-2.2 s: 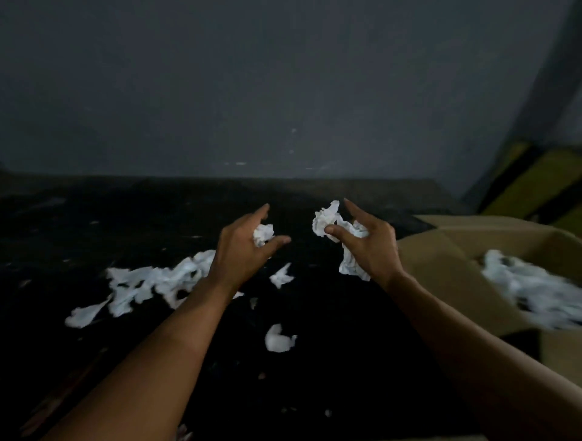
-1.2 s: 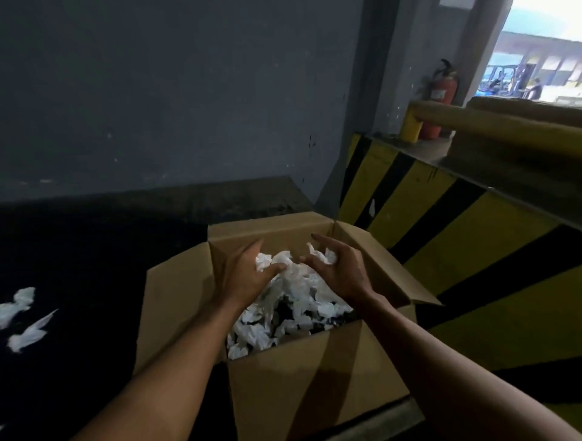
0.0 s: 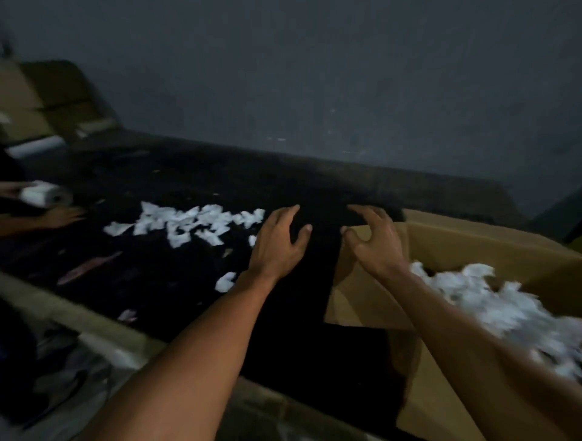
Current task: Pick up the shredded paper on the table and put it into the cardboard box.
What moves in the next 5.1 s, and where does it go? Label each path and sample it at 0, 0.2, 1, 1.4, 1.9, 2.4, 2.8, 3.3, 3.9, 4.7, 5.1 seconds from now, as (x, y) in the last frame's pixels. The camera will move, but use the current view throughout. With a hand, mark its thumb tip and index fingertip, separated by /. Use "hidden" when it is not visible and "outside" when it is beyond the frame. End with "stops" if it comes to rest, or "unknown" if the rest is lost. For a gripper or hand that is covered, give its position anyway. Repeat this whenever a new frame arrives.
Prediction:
handful of white paper scraps: (211, 219) (211, 219) (211, 219) (211, 219) (218, 215) (218, 221) (221, 219) (222, 228) (210, 207) (297, 213) (449, 223)
crumpled bunch of white paper scraps: (249, 217) (249, 217) (249, 217) (249, 217) (253, 218) (244, 226) (242, 234) (245, 241) (250, 210) (354, 234) (542, 262)
left hand: (308, 225)/(296, 205) (226, 232)/(219, 215) (196, 259)/(196, 247) (215, 240)/(218, 227) (217, 209)/(217, 203) (220, 219)/(224, 211) (220, 223)/(228, 216) (221, 215)/(217, 219) (209, 190)/(210, 183) (297, 202)/(302, 184) (486, 214)/(465, 197)
right hand: (343, 227)/(349, 204) (260, 232)/(267, 211) (222, 284)/(223, 279) (246, 236)/(252, 228) (245, 215)/(253, 208) (222, 219)/(235, 207) (228, 225)/(239, 223) (234, 230)/(241, 226) (228, 194)/(249, 178) (327, 214)/(363, 193) (512, 249)/(560, 226)

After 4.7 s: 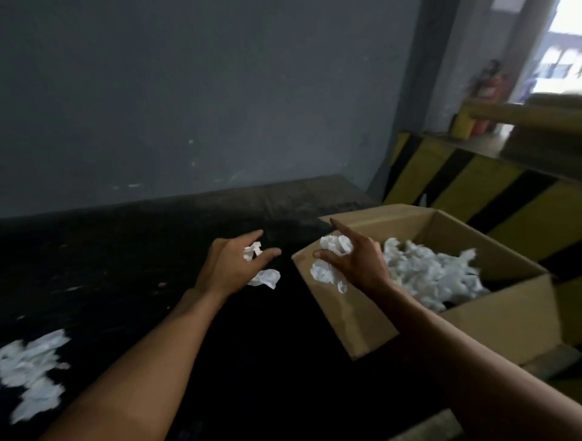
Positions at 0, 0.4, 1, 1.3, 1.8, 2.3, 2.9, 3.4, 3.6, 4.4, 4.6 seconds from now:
handful of white paper scraps: (259, 264) (392, 217) (387, 232) hidden hidden hidden hidden hidden hidden hidden hidden
crumpled bunch of white paper scraps: (332, 258) (454, 220) (438, 228) (441, 226) hidden hidden hidden hidden hidden hidden hidden
left hand: (279, 253)/(263, 231) (425, 204)/(396, 195) (413, 222)/(390, 216) (404, 226)/(393, 228) (404, 227)/(399, 206) (412, 224)/(388, 210) (321, 235)/(303, 224) outside outside outside outside
right hand: (315, 252)/(332, 218) (438, 221)/(448, 196) (428, 231)/(428, 218) (432, 226)/(431, 209) (437, 224)/(433, 205) (439, 224)/(434, 209) (353, 227)/(345, 205) (90, 392)/(98, 333) outside/(22, 369) outside outside

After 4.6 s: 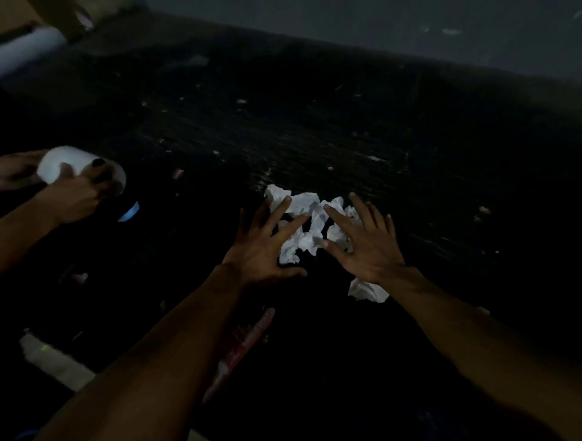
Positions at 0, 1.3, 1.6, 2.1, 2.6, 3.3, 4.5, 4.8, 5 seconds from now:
bunch of torn white paper: (291, 223) (279, 182) (240, 176) (265, 255) (295, 228) (333, 228) outside hidden hidden
clump of white shredded paper: (343, 227) (365, 196) (366, 196) (330, 258) (343, 255) (371, 240) outside hidden hidden
left hand: (307, 269)/(305, 211) (280, 189)/(275, 181) (249, 184)/(242, 169) (263, 249)/(263, 230) (291, 229)/(296, 211) (343, 231)/(340, 214) outside unknown
right hand: (323, 239)/(328, 203) (351, 200)/(358, 186) (357, 196)/(361, 183) (319, 264)/(322, 244) (330, 257)/(330, 239) (356, 233)/(371, 224) unknown

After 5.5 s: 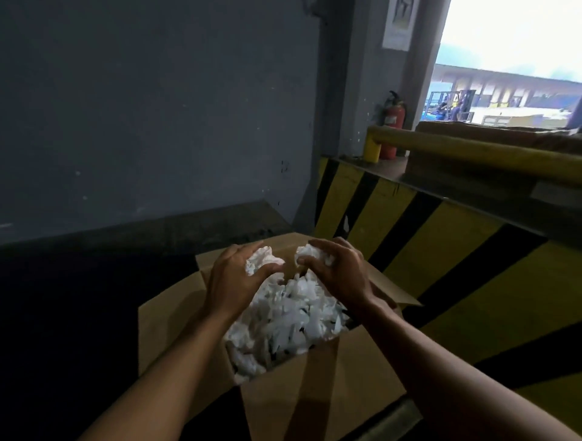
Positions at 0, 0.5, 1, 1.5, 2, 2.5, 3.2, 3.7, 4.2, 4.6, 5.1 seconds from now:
bunch of torn white paper: (262, 260) (278, 256) (269, 287) hidden hidden hidden hidden hidden hidden hidden hidden
left hand: (281, 263)/(266, 243) (296, 257)/(278, 257) (280, 277)/(264, 265) (286, 277)/(267, 256) (289, 310)/(264, 295) (296, 306)/(261, 280) (309, 323)/(275, 274) (285, 280)/(273, 262) (281, 290)/(265, 274) (297, 296)/(274, 277) (318, 297)/(295, 280)
right hand: (299, 259)/(309, 240) (311, 248)/(314, 237) (326, 257)/(309, 240) (314, 251)/(310, 238) (296, 309)/(296, 284) (298, 302)/(304, 267) (298, 291)/(305, 262) (294, 282)/(301, 261) (300, 288)/(305, 269) (303, 291)/(311, 268) (351, 278)/(351, 284)

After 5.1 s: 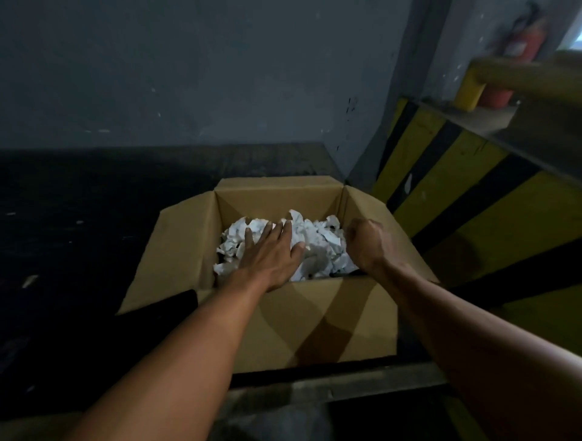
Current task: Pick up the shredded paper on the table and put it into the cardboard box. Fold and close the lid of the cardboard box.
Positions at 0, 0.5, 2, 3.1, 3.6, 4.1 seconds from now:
brown cardboard box: (286, 268) (292, 268) (297, 264) (295, 261) (297, 275) (296, 271)
left hand: (302, 240)/(288, 218) (317, 291)/(295, 258) (252, 236)/(250, 231) (209, 168)/(215, 166) (228, 204)/(214, 212) (215, 250)/(193, 274)
right hand: (351, 231)/(349, 238) (423, 260)/(434, 280) (316, 238)/(325, 237) (357, 165)/(350, 169) (333, 200)/(355, 211) (360, 251)/(376, 269)

